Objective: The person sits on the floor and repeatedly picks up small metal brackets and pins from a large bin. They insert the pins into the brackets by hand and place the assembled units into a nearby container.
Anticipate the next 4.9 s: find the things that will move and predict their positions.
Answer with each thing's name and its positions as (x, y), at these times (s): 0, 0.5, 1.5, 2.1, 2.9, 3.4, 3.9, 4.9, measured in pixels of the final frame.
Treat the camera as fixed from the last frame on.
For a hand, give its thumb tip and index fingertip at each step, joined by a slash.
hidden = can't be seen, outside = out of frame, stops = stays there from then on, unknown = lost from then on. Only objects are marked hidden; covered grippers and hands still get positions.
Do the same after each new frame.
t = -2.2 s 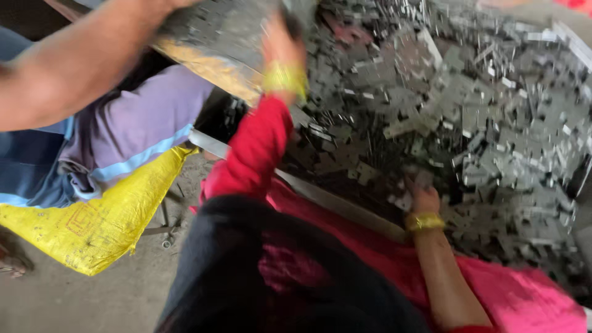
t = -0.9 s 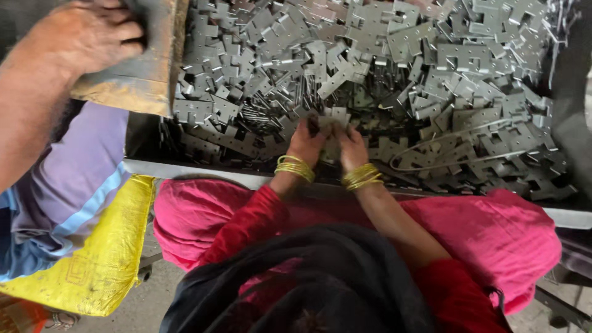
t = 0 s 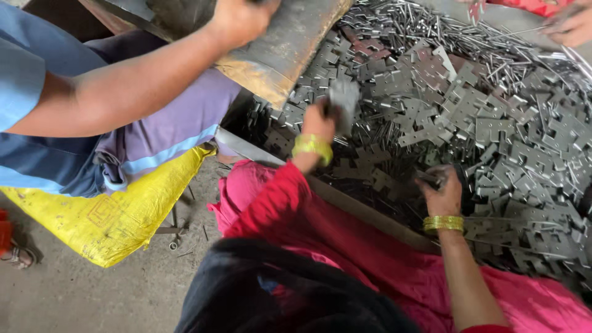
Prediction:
steel hinge bracket: (343, 104) (327, 82) (286, 29) (286, 29) (286, 29) hidden hidden hidden
steel hinge bracket: (430, 178) (379, 179) (414, 146) (395, 161) (332, 98) (235, 43) stops
steel hinge bracket: hidden hidden hidden hidden (445, 195) (401, 155) (412, 150) (406, 166)
left hand: (336, 108)/(334, 104) (289, 33)/(285, 30) (321, 134)/(321, 125) (393, 148)/(392, 138) (323, 117)/(315, 106) (303, 81)/(280, 56) (350, 159)/(340, 152) (386, 165)/(385, 154)
right hand: (416, 181)/(427, 171) (388, 193)/(392, 177) (404, 165)/(414, 159) (407, 161)/(406, 164) (437, 209)/(440, 195) (402, 168)/(411, 160) (412, 142)/(406, 135) (428, 159)/(410, 160)

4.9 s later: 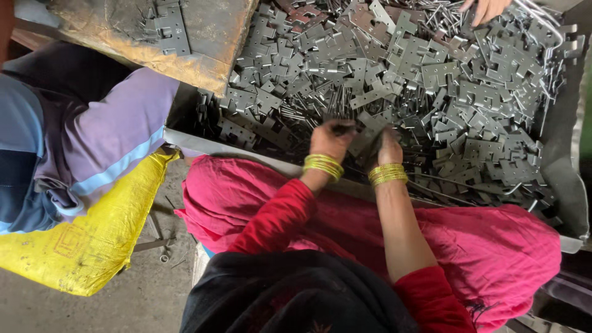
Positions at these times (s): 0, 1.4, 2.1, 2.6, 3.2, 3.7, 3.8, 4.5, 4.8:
steel hinge bracket: (368, 134) (291, 102) (198, 26) stops
steel hinge bracket: hidden hidden hidden hidden (503, 115) (362, 143) (347, 134) (326, 142) (294, 132)
left hand: (353, 136)/(351, 125) (295, 116)/(287, 107) (289, 125)/(285, 114) (259, 121)/(261, 110) (283, 122)/(283, 121) (268, 132)/(271, 120) (271, 127)/(270, 109) (314, 152)/(300, 126) (296, 135)/(287, 116)
right hand: (393, 124)/(378, 127) (450, 162)/(445, 151) (359, 129)/(357, 124) (317, 151)/(318, 142) (477, 106)/(482, 106) (357, 133)/(356, 130) (341, 132)/(341, 130) (326, 126)/(326, 134) (318, 113)/(322, 124)

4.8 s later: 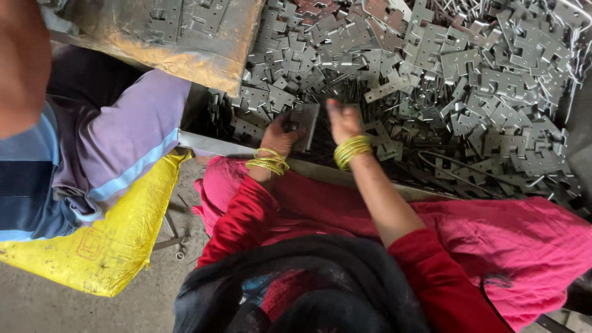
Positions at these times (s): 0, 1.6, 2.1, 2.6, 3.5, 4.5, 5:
steel hinge bracket: (303, 125) hidden (212, 19) (212, 19) hidden hidden hidden
steel hinge bracket: hidden (367, 112) (339, 95) (409, 143) (332, 123) outside outside
steel hinge bracket: hidden hidden hidden hidden hidden (371, 125) (350, 109)
right hand: (328, 105)/(331, 116) (376, 103)/(375, 97) (333, 110)/(345, 105) (411, 134)/(409, 130) (339, 125)/(341, 119) (370, 116)/(374, 112) (353, 115)/(354, 110)

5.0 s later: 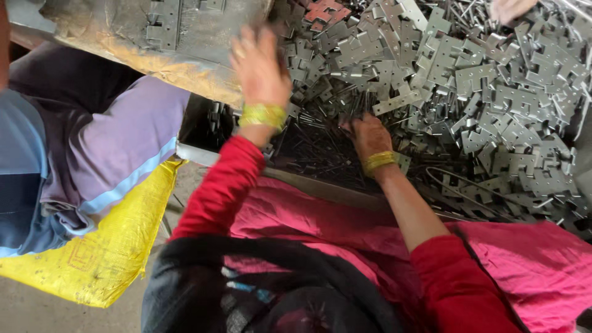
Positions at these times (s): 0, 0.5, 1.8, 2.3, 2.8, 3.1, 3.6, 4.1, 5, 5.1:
steel hinge bracket: (354, 122) (415, 161) (310, 133) (313, 127) (291, 127) (295, 120) (205, 23) (205, 28) hidden hidden
steel hinge bracket: hidden hidden hidden hidden hidden hidden (412, 149) (392, 159) (311, 155) (293, 154)
left hand: (280, 66)/(268, 35) (358, 108)/(361, 99) (315, 135)/(305, 127) (314, 139)/(305, 125) (298, 137)/(285, 124) (298, 133)/(285, 121) (192, 15)/outside (371, 134)/(352, 133) (282, 129)/(276, 118) (229, 108)/(229, 97)
right hand: (357, 129)/(358, 123) (416, 153)/(414, 145) (386, 162)/(394, 147) (387, 149)/(376, 143) (387, 125)/(398, 112) (361, 126)/(363, 121) (430, 137)/(421, 131) (388, 150)/(388, 152) (301, 125)/(320, 123) (291, 129)/(305, 120)

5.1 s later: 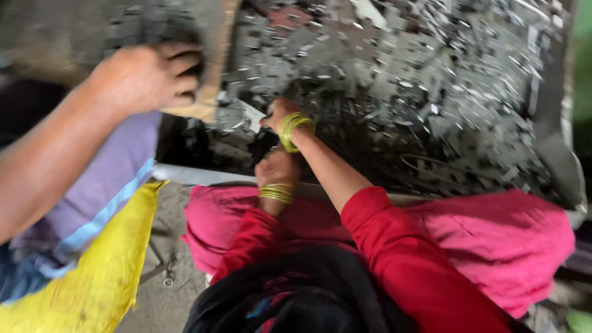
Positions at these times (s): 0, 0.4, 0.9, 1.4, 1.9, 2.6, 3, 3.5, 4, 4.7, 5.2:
steel hinge bracket: (265, 143) (319, 133) (306, 140) (297, 122) (178, 3) (194, 15) hidden hidden hidden hidden hidden
steel hinge bracket: hidden hidden hidden hidden hidden hidden hidden (385, 105) (367, 138) (283, 116) (258, 111)
left hand: (199, 97)/(198, 86) (310, 128)/(303, 122) (305, 153)/(294, 144) (300, 130)/(294, 122) (169, 14)/(144, 8) (367, 154)/(368, 150) (283, 118)/(275, 119) (302, 122)/(305, 117) (305, 108)/(300, 104) (277, 125)/(268, 113) (260, 116)/(252, 104)
right hand: (264, 122)/(278, 113) (424, 121)/(458, 120) (446, 129)/(461, 111) (421, 114)/(419, 124) (369, 143)/(373, 130) (389, 157)/(411, 127) (332, 106)/(346, 111) (375, 112)/(385, 107) (361, 125)/(362, 119) (361, 148)/(351, 131) (371, 128)/(365, 121)

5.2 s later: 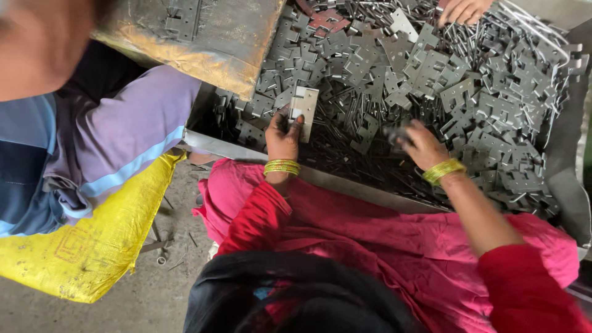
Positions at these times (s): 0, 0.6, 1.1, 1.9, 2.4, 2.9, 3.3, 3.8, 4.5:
steel hinge bracket: (302, 112) (320, 86) (235, 1) (235, 1) (235, 1) hidden hidden hidden hidden
steel hinge bracket: (398, 135) (357, 121) (409, 133) (337, 125) (302, 102) (313, 105) (297, 33) (235, 12) hidden
steel hinge bracket: hidden hidden hidden hidden hidden (426, 143) (414, 139) (376, 143) (359, 135)
left hand: (301, 118)/(295, 107) (314, 101)/(307, 87) (278, 65)/(276, 45) (338, 132)/(322, 122) (303, 106)/(294, 97) (311, 107)/(301, 97) (290, 41)/(280, 29) (301, 89)/(299, 88) (350, 139)/(339, 127)
right hand: (401, 143)/(395, 136) (347, 138)/(356, 129) (405, 127)/(406, 130) (344, 122)/(337, 122) (371, 138)/(390, 130) (430, 121)/(432, 138) (400, 140)/(403, 148) (374, 139)/(372, 129) (356, 131)/(354, 131)

